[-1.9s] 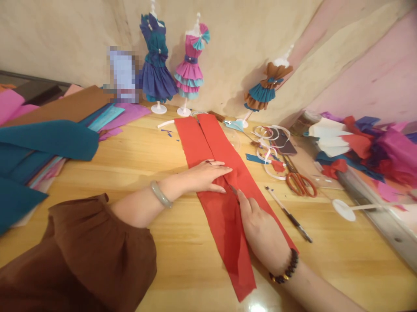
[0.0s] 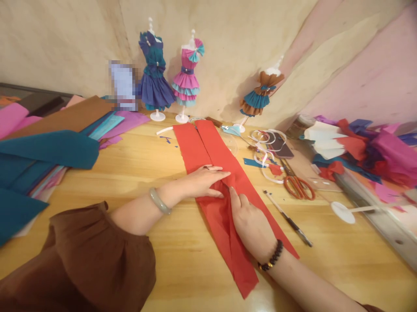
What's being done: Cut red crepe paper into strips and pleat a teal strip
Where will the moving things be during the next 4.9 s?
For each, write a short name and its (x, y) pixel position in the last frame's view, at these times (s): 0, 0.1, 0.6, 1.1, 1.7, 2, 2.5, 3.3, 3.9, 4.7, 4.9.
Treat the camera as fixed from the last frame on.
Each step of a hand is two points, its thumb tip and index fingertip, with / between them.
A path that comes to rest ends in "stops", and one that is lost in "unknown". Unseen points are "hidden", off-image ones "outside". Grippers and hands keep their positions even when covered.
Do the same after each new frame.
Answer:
small utility knife: (228, 187) (228, 186) (226, 185) (228, 189) (228, 188) (227, 186) (226, 186) (224, 183) stops
left hand: (224, 197)/(229, 174) (224, 197)/(230, 174) (223, 196)/(231, 171) (221, 183)/(228, 171) (221, 190)/(224, 172) (221, 190)/(225, 171) (221, 190)/(224, 170) (220, 191)/(225, 169) (221, 191)/(224, 169) (219, 180)/(223, 160) (214, 180)/(220, 158)
right hand: (242, 207)/(231, 189) (241, 206)/(231, 188) (238, 204)/(230, 187) (243, 208)/(232, 190) (244, 208)/(231, 188) (241, 206)/(230, 187) (240, 205)/(229, 187) (237, 201)/(227, 184) (235, 198)/(226, 181) stops

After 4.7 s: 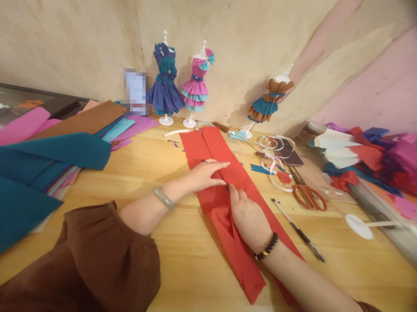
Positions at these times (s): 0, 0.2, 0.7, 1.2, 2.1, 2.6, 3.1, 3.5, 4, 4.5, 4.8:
small utility knife: (228, 186) (228, 186) (227, 184) (226, 182) (227, 186) (229, 187) (227, 184) (226, 182) (225, 181) (224, 181) (223, 179)
left hand: (226, 185)/(230, 165) (220, 185)/(227, 164) (221, 185)/(226, 163) (222, 186)/(226, 162) (219, 179)/(225, 157) (220, 182)/(228, 163) stops
right hand: (240, 202)/(231, 186) (240, 202)/(231, 184) (238, 197)/(230, 181) (236, 194)/(229, 179) (235, 197)/(229, 183) (238, 197)/(232, 183) (237, 199)/(229, 183) (236, 195)/(228, 179) (234, 193)/(228, 178) (232, 192)/(226, 178) (232, 190)/(226, 176)

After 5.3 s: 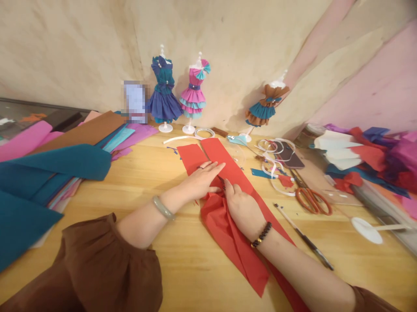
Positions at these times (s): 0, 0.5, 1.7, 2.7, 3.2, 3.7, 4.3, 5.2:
red crepe paper strip: (216, 214) (218, 217) (215, 218) hidden hidden hidden hidden (257, 206)
red crepe paper strip: (250, 193) (250, 193) (253, 206) (109, 202) (31, 208) outside outside outside
small utility knife: (224, 184) (226, 183) (272, 178) stops
left hand: (220, 190)/(224, 165) (219, 191)/(223, 164) (216, 181)/(214, 161) outside unknown
right hand: (232, 195)/(226, 180) (232, 192)/(228, 180) (252, 191)/(248, 188) unknown

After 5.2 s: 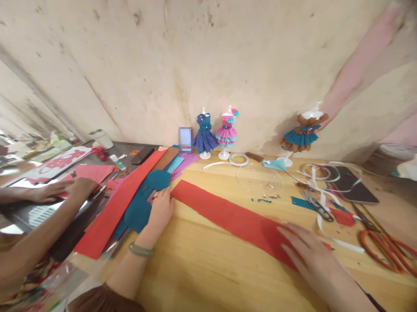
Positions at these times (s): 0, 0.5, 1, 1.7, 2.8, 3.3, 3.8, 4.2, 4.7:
red crepe paper strip: (251, 225) (261, 236) (252, 258) (233, 259) (234, 241) (241, 243) (238, 241) (233, 236) (240, 236)
left hand: (173, 198)/(173, 188) (164, 192)/(169, 184) (203, 198)/(194, 185) (166, 228)/(168, 219) (176, 209)/(176, 207) (160, 219)/(161, 221) (165, 263)/(162, 274) (205, 203)/(206, 208) (202, 216)/(202, 199)
right hand: (288, 246)/(278, 230) (298, 263)/(282, 252) (290, 283)/(276, 269) (301, 254)/(292, 241) (307, 249)/(301, 242) (308, 251)/(302, 246) (308, 251)/(300, 244) (306, 245)/(296, 242) (320, 246)/(309, 235)

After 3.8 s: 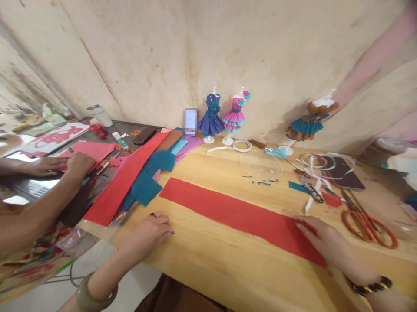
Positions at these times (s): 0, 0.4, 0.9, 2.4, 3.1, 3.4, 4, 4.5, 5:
red crepe paper strip: (238, 215) (233, 210) (238, 209) (228, 208) stops
left hand: (171, 231)/(168, 240) (210, 181)/(209, 186) (205, 193)/(205, 179) (233, 173)/(234, 177) (191, 199)/(188, 180) (191, 200)/(188, 182) (190, 199)/(187, 181) (190, 199)/(188, 182) (216, 189)/(218, 180)
right hand: (297, 224)/(290, 220) (297, 219)/(287, 218) (309, 219)/(301, 211) (275, 248)/(269, 225) (267, 248)/(265, 221) (272, 249)/(270, 222) (281, 246)/(279, 220) (288, 232)/(284, 215) (246, 203)/(237, 196)

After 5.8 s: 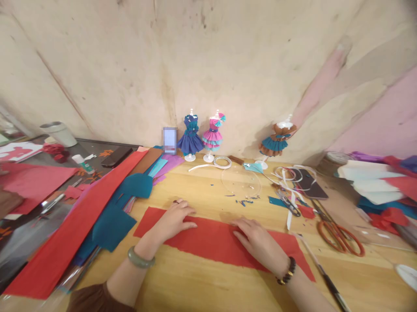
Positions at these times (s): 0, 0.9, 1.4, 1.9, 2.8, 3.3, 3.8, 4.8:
red crepe paper strip: (215, 240) (218, 243) (220, 234) (219, 228) (217, 225) (217, 226) (217, 226) (222, 220)
left hand: (196, 226)/(196, 216) (193, 224)/(187, 219) (190, 215)/(187, 215) (187, 210)/(188, 212) (183, 206)/(189, 206) (181, 206)/(189, 206) (180, 207)/(189, 204) (168, 195)/(165, 190)
right hand: (237, 231)/(230, 227) (280, 248)/(273, 248) (283, 234)/(273, 228) (258, 230)/(254, 222) (247, 220)/(245, 223) (246, 221)/(247, 226) (246, 221)/(245, 224) (257, 217)/(258, 222)

